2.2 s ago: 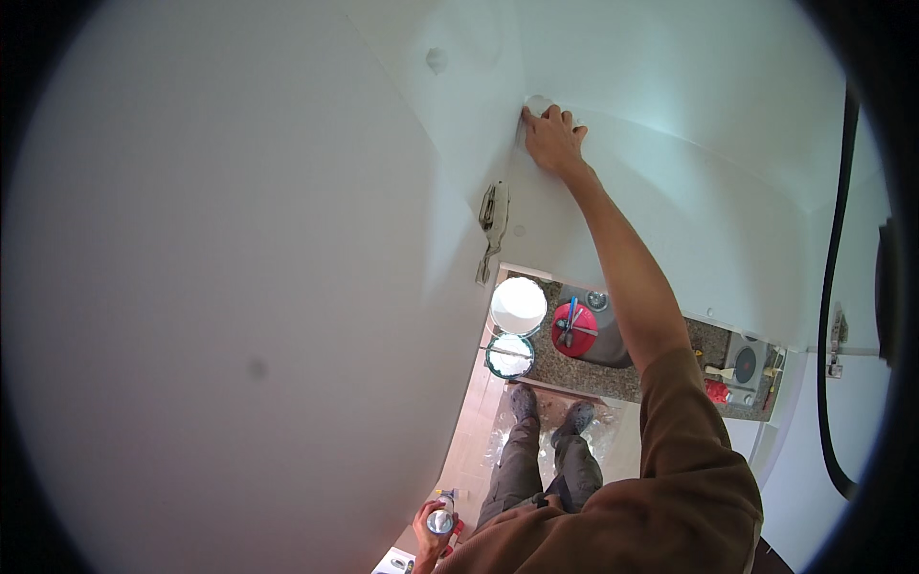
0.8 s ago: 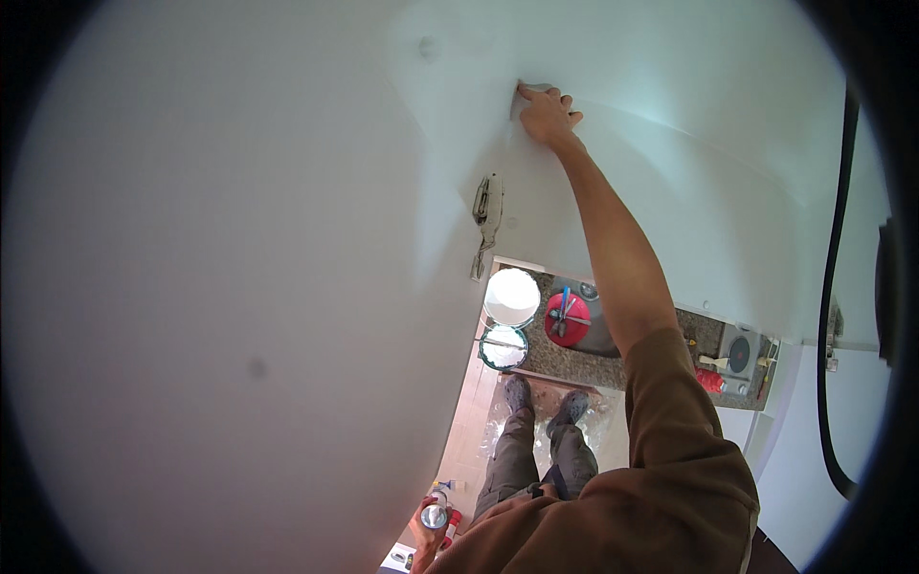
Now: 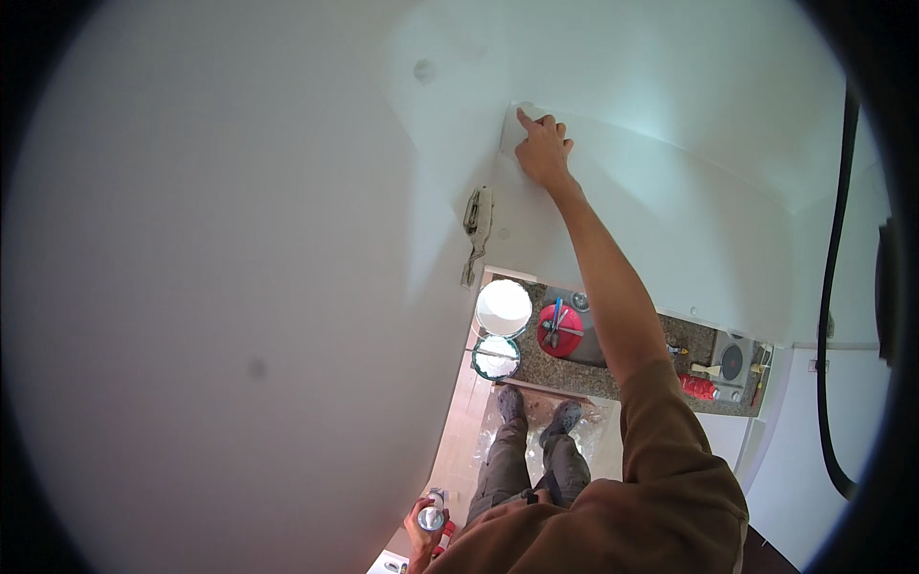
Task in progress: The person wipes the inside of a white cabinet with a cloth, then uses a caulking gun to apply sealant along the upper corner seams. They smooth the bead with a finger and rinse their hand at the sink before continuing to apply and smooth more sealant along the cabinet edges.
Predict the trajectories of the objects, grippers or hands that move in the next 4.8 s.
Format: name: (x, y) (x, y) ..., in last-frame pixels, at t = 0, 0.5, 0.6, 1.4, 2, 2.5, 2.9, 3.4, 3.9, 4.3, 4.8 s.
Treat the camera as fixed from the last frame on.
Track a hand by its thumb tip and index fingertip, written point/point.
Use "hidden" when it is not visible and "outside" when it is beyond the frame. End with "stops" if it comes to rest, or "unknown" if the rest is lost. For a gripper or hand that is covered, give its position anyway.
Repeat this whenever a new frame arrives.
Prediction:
caulking gun with sealant tube: (431, 515) (431, 520) (431, 520) (426, 517) (429, 519) (438, 520) (449, 529) (455, 534) (449, 543) (441, 531) (443, 533)
left hand: (451, 512)/(436, 502) (450, 517)/(435, 508) (450, 515)/(434, 506) (445, 513)/(431, 503) (447, 513)/(433, 504) (455, 516)/(441, 506) (467, 523)/(451, 514) (472, 527)/(456, 520) (466, 537)/(450, 531) (459, 526)/(443, 519) (461, 528)/(445, 521)
right hand: (524, 149)/(516, 115) (517, 127)/(519, 107) (511, 139)/(515, 116) (519, 162)/(510, 139) (507, 198)/(498, 170) (498, 243)/(492, 212) (497, 260)/(481, 233) (517, 218)/(502, 193) (527, 133)/(518, 107) (528, 131)/(517, 106) (523, 146)/(513, 119)

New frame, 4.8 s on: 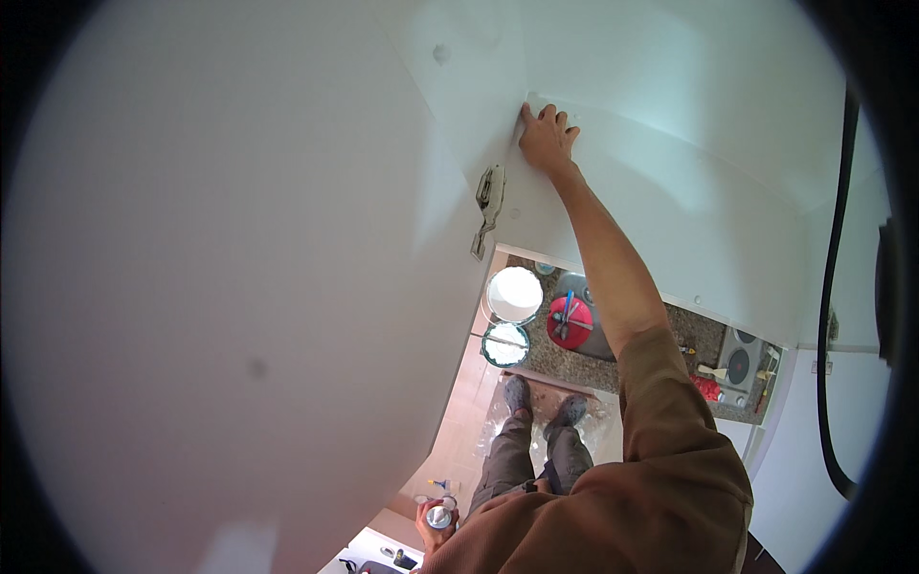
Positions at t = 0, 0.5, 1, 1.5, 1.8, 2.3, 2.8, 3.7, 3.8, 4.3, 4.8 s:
caulking gun with sealant tube: (439, 515) (441, 513) (438, 521) (442, 513) (440, 512) (437, 521) (434, 512) (429, 511) (430, 511) (443, 520) (457, 531)
left hand: (458, 511)/(443, 503) (459, 510)/(443, 501) (459, 515)/(441, 509) (460, 508)/(444, 499) (458, 508)/(442, 500) (456, 515)/(439, 509) (453, 506)/(438, 499) (448, 506)/(433, 499) (450, 507)/(435, 499) (461, 514)/(444, 506) (476, 524)/(459, 518)
right hand: (534, 134)/(526, 108) (525, 154)/(519, 125) (535, 120)/(525, 101) (528, 150)/(519, 130) (530, 160)/(521, 135) (530, 124)/(527, 104) (536, 142)/(530, 118) (521, 172)/(514, 148) (515, 190)/(506, 165) (506, 246)/(486, 229) (510, 240)/(492, 217)

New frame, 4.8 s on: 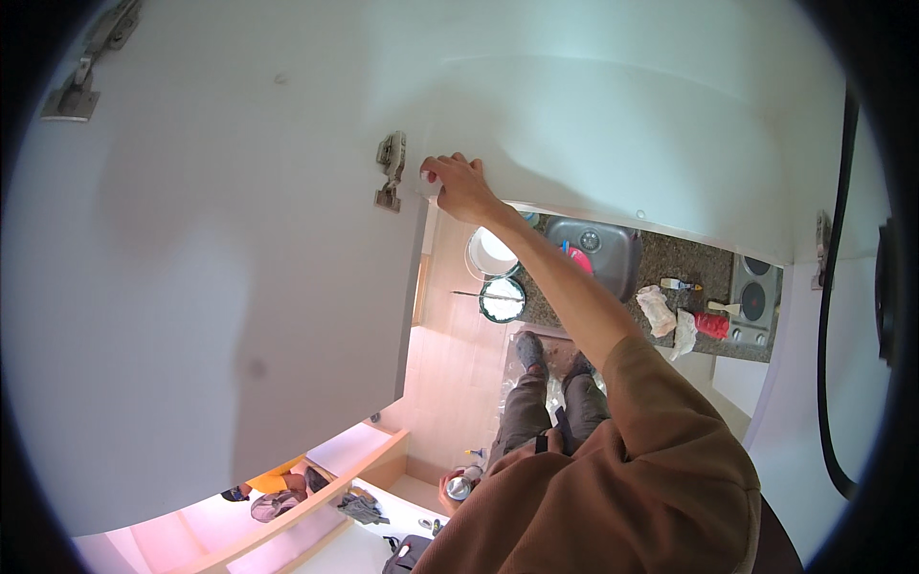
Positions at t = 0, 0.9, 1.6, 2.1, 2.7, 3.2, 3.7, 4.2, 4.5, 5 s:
caulking gun with sealant tube: (459, 486) (465, 501) (473, 490) (466, 472) (459, 468) (451, 478) (445, 475) stops
left hand: (478, 479)/(462, 473) (482, 494)/(467, 485) (492, 486)/(476, 477) (485, 467)/(470, 458) (476, 465)/(462, 457) (473, 473)/(457, 465) (463, 472)/(447, 463) stops
right hand: (446, 193)/(425, 177) (426, 211)/(411, 180) (449, 197)/(421, 148) (515, 182)/(504, 151) (533, 194)/(494, 168) (467, 85)/(460, 77) (457, 70)/(455, 67) (458, 72)/(454, 60) (449, 82)/(455, 65) (449, 109)/(448, 90)

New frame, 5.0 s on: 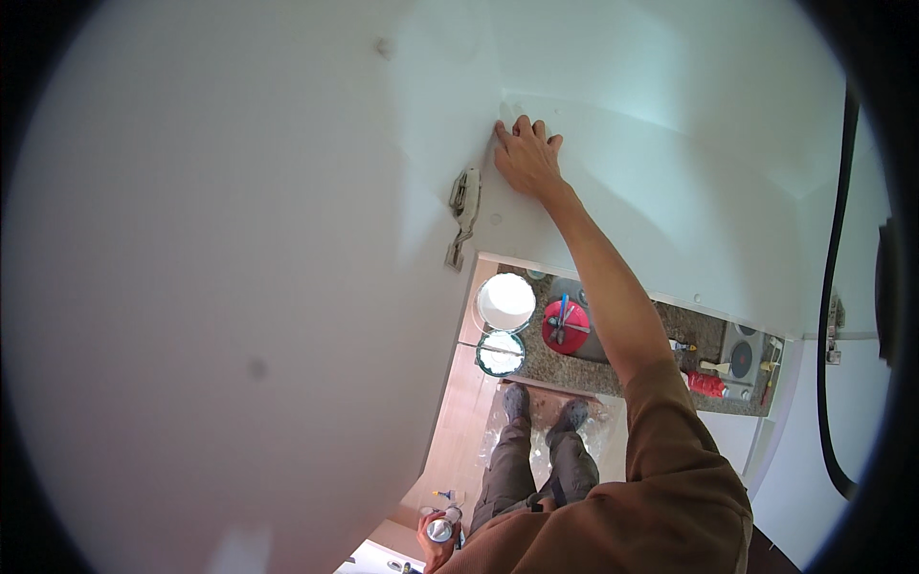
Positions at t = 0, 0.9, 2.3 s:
caulking gun with sealant tube: (441, 528) (454, 542) (468, 555)
left hand: (462, 525)/(444, 515) (474, 536)/(456, 530) (487, 552)/(470, 545)
right hand: (504, 148)/(502, 126) (496, 203)/(487, 179) (490, 246)/(488, 188)

